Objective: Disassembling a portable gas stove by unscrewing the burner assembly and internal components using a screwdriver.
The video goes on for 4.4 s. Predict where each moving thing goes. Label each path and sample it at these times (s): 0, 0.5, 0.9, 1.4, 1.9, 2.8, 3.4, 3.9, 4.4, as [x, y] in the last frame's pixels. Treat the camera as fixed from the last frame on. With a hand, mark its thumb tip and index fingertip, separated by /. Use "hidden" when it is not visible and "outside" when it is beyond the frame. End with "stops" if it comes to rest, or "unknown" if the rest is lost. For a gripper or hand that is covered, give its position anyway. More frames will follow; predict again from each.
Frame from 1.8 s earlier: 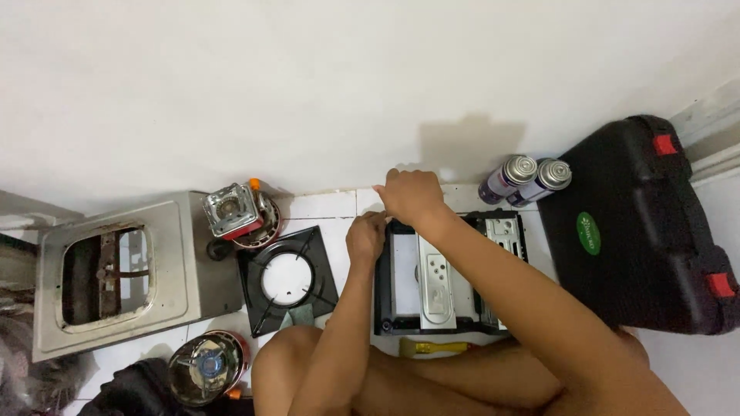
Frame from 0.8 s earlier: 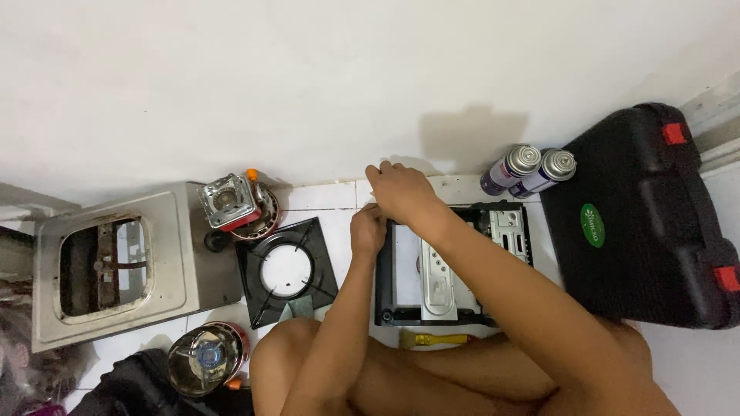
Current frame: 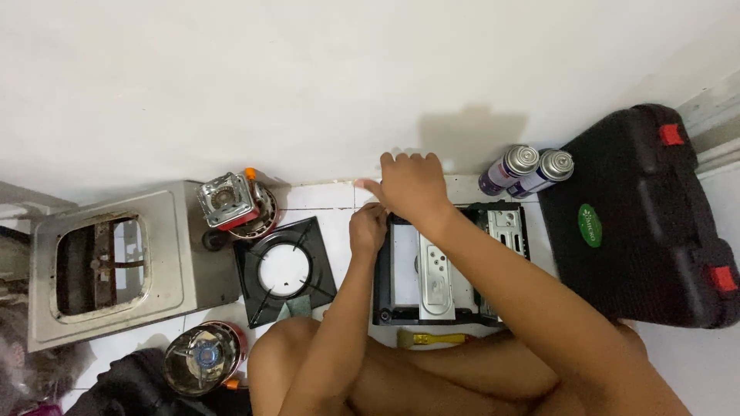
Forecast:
right hand: [366, 180]/[391, 170] [374, 182]/[388, 180] [379, 184]/[390, 181] [378, 188]/[392, 169] [378, 187]/[385, 172] [380, 191]/[389, 179] [378, 195]/[388, 181] [377, 190]/[391, 187] [385, 186]/[390, 180]

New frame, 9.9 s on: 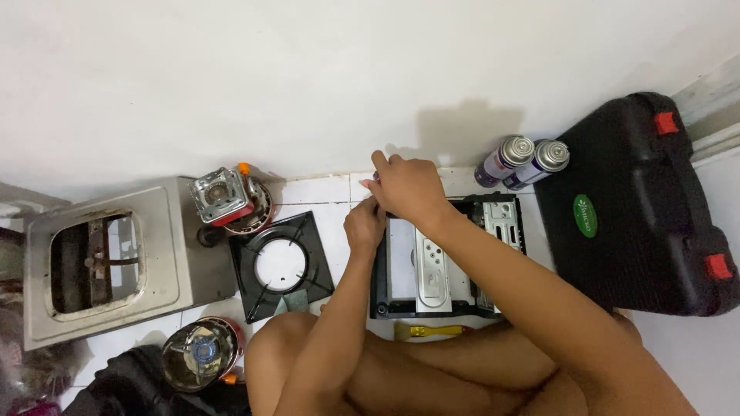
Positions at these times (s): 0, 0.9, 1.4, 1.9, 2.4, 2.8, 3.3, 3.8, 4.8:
purple-handled screwdriver: [377, 177] [376, 180] hidden hidden hidden hidden [386, 199] [391, 195] [384, 201]
right hand: [372, 179]/[383, 171] [367, 183]/[390, 173] [373, 184]/[386, 176] [382, 190]/[395, 179] [381, 189]/[392, 179] [381, 185]/[388, 175] [391, 180]/[393, 176] [399, 169]/[401, 169] [387, 184]/[385, 176]

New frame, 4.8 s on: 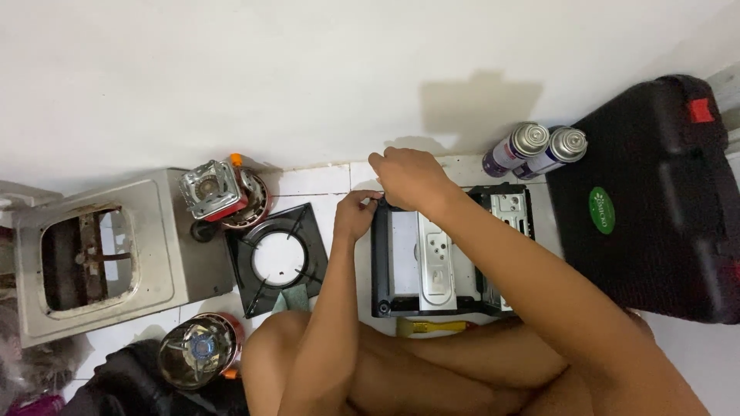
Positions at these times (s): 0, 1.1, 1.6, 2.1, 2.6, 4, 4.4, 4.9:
left hand: [372, 203]/[379, 198] [377, 201]/[380, 194] [377, 200]/[381, 197] [386, 211]/[377, 193] [387, 212]/[376, 194] [381, 205]/[377, 197] [380, 204]/[383, 198] [396, 214]/[382, 190]
right hand: [385, 176]/[384, 168] [387, 191]/[375, 165] [383, 180]/[380, 183] [402, 172]/[402, 183] [410, 168]/[415, 178] [385, 183]/[386, 190] [369, 167]/[391, 163] [373, 167]/[387, 179]

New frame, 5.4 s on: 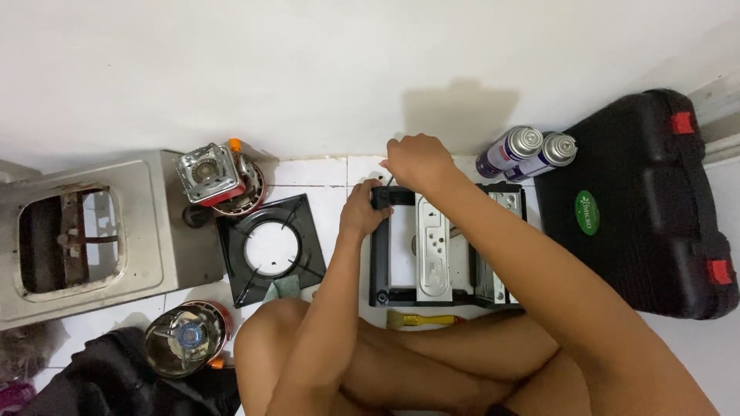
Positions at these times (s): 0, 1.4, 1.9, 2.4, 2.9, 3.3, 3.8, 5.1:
purple-handled screwdriver: [391, 179] [382, 187] [380, 189] [384, 184] [381, 180] [378, 181] [378, 185] [388, 159]
left hand: [389, 211]/[378, 187] [382, 189]/[383, 186] [380, 192]/[380, 189] [387, 207]/[377, 186] [381, 186]/[384, 173] stops
right hand: [390, 158]/[401, 152] [391, 183]/[377, 156] [370, 157]/[392, 160] [384, 171]/[388, 162] [399, 180]/[387, 164] [382, 175]/[381, 150] [376, 158]/[395, 158] [377, 165]/[394, 152]

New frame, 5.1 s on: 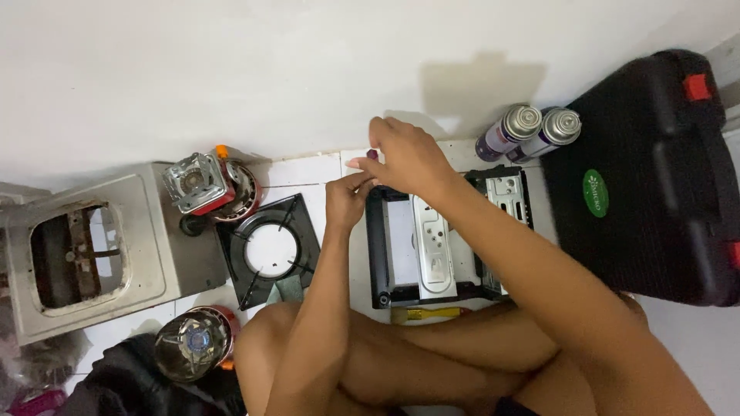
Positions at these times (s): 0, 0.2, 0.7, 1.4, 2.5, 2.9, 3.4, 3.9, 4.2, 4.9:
purple-handled screwdriver: [372, 156] [374, 153] [373, 162] [363, 159] [353, 174] hidden hidden hidden hidden [386, 174]
left hand: [372, 182]/[375, 174] [375, 181]/[374, 171] [373, 188]/[374, 177] [369, 184]/[370, 180] [367, 188]/[369, 185] [379, 204]/[370, 187] [377, 197]/[372, 188] [370, 194]/[370, 194] [370, 199]/[371, 193] [374, 197]/[377, 190]
right hand: [361, 163]/[379, 148] [364, 155]/[386, 154] [374, 164]/[374, 150] [362, 167]/[370, 156] [357, 168]/[368, 169] [364, 173]/[365, 164] [379, 184]/[364, 171] [373, 168]/[383, 175] [369, 177]/[373, 172] [413, 172]/[400, 159]

